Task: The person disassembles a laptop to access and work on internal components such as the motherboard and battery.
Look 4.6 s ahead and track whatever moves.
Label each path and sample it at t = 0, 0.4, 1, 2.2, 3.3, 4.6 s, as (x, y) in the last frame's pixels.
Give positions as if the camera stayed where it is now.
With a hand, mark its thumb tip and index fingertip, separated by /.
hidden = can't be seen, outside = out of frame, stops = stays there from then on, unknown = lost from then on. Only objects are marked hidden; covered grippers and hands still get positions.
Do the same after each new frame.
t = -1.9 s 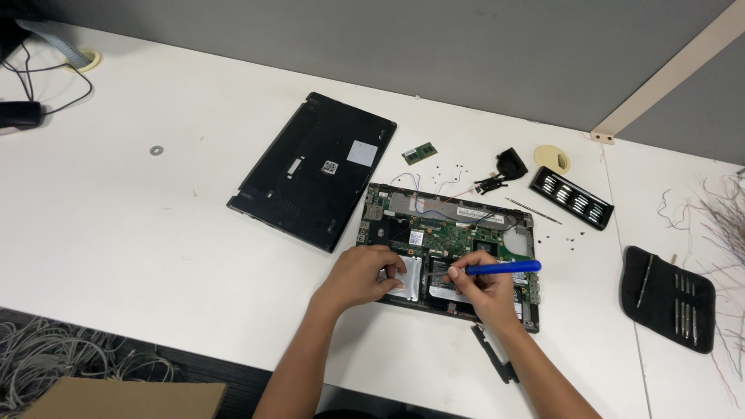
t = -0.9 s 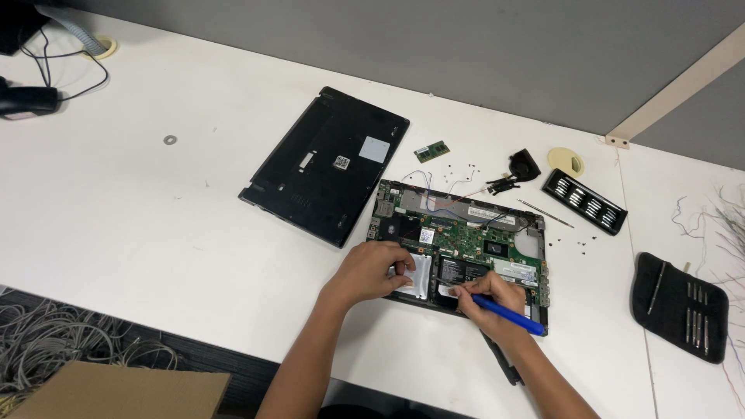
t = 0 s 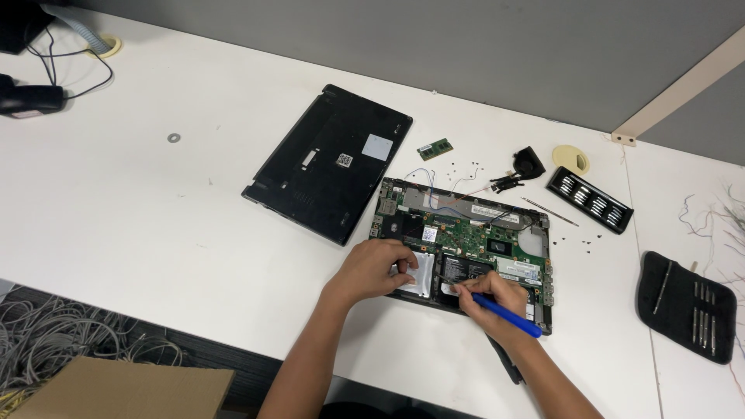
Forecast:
blue-handled screwdriver: (495, 308) (494, 309) (495, 313) (495, 315) (477, 245) (467, 248)
right hand: (458, 287)/(474, 293) (457, 288)/(476, 294) (459, 290)/(476, 297) (460, 291)/(467, 286) (447, 262)/(452, 260) (440, 265)/(446, 261)

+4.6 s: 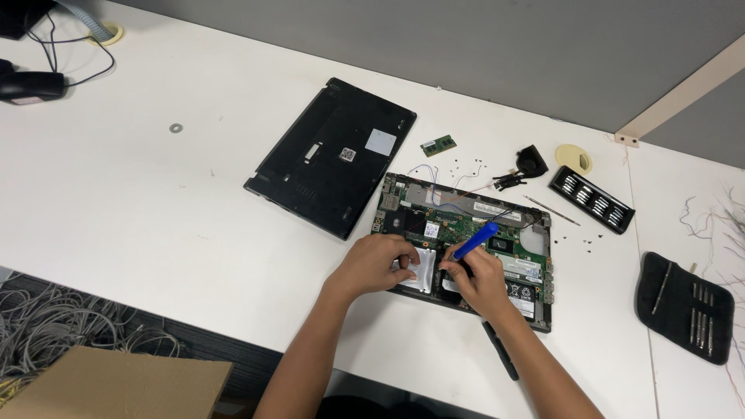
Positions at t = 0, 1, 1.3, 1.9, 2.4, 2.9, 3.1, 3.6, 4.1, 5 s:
left hand: (411, 279)/(412, 266) (445, 259)/(441, 239) (483, 257)/(481, 235) (470, 250)/(490, 234) (469, 250)/(489, 239) (459, 243)/(484, 232) (462, 241)/(488, 233) (480, 254)/(491, 237) (479, 254)/(495, 243) (465, 248)/(486, 235)

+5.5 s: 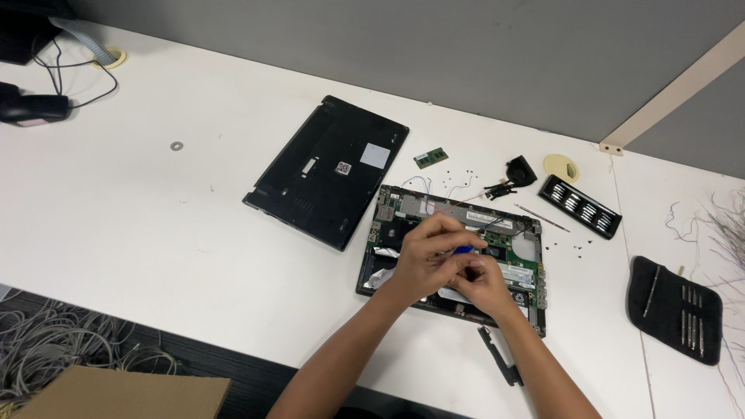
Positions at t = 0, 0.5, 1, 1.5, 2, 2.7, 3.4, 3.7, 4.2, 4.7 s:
left hand: (472, 255)/(481, 242) (470, 258)/(489, 249) (465, 256)/(485, 244) (454, 250)/(481, 238) (455, 256)/(487, 238) (466, 262)/(493, 238) (457, 258)/(482, 241) (472, 256)/(481, 233) (456, 260)/(484, 240) (460, 254)/(479, 233)

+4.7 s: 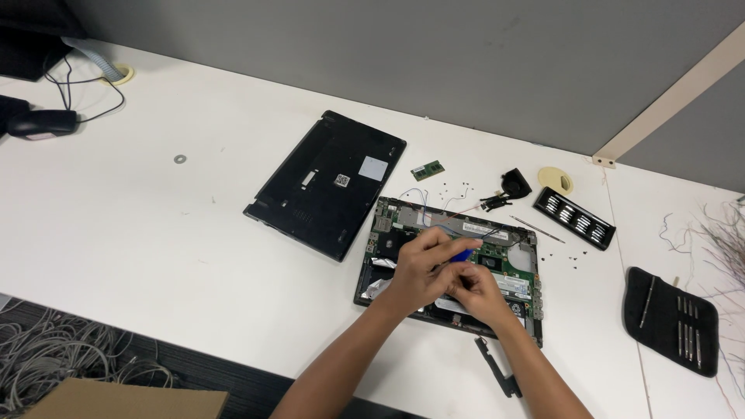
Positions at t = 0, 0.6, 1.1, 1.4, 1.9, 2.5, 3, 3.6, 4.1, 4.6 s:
blue-handled screwdriver: (460, 256) (460, 253) (465, 260) (467, 261) (458, 255) (467, 259) (469, 261) (484, 238) (519, 244) (531, 223)
left hand: (457, 261)/(475, 240) (455, 260)/(473, 240) (455, 263)/(477, 247) (460, 266)/(478, 249) (461, 258)/(470, 240) (454, 263)/(479, 247) (453, 269)/(484, 253) (446, 233)/(456, 205) (445, 237)/(456, 225) (427, 224)/(430, 211)
right hand: (442, 285)/(444, 285) (440, 286)/(441, 279) (442, 286)/(445, 283) (443, 285)/(450, 280) (445, 282)/(445, 285) (446, 283)/(455, 288) (446, 286)/(452, 286) (457, 258)/(456, 251) (488, 249)/(482, 246) (507, 219)/(504, 213)

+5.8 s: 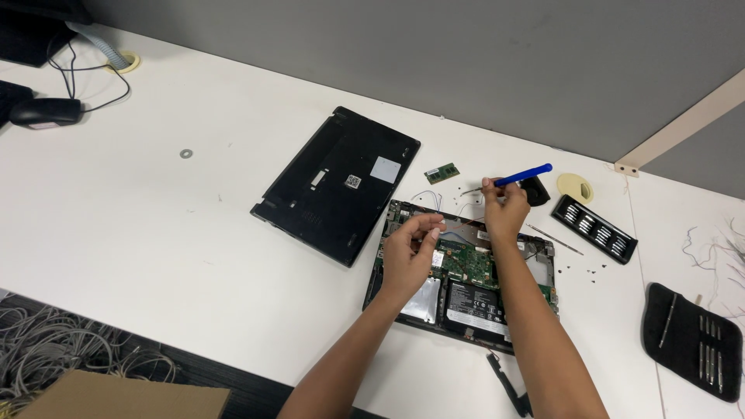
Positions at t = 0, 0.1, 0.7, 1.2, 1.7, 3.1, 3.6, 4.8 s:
blue-handled screwdriver: (510, 179) (510, 180) (515, 179) (545, 195) (522, 268) (506, 275) stops
left hand: (436, 230)/(440, 219) (437, 231)/(441, 220) (435, 229)/(441, 219) (420, 245)/(447, 230) (429, 259)/(440, 249) (431, 321)/(445, 245) stops
right hand: (486, 180)/(492, 183) (486, 180)/(490, 184) (490, 178)/(494, 181) (514, 191)/(514, 192) (489, 267)/(488, 262) (469, 279)/(472, 273) stops

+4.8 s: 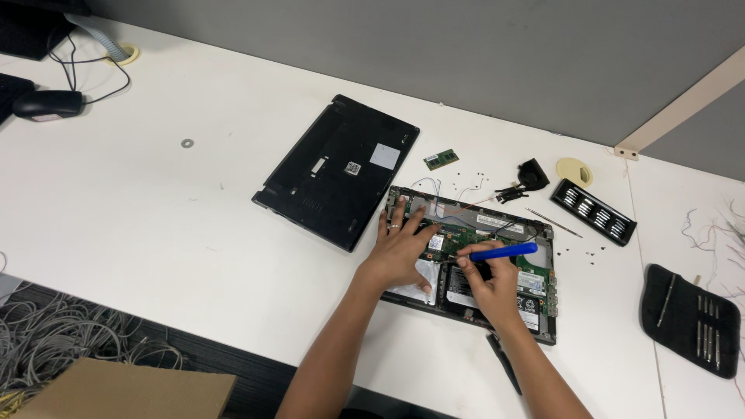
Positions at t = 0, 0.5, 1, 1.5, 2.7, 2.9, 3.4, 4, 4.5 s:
blue-handled screwdriver: (491, 254) (490, 253) (489, 256) (487, 256) (487, 255) (487, 255) (487, 254) (457, 233) (454, 229)
left hand: (425, 298)/(436, 226) (425, 297)/(435, 227) (425, 298)/(435, 227) (425, 297)/(435, 227) (426, 296)/(436, 226) (426, 297)/(436, 227) (424, 296)/(436, 227) (427, 232)/(455, 213) (458, 235)/(458, 213)
right hand: (459, 258)/(463, 253) (458, 258)/(462, 253) (458, 259)/(462, 253) (454, 259)/(460, 253) (455, 259)/(460, 253) (454, 259)/(460, 252) (455, 258)/(460, 251) (434, 252)/(449, 247) (437, 256)/(445, 246)

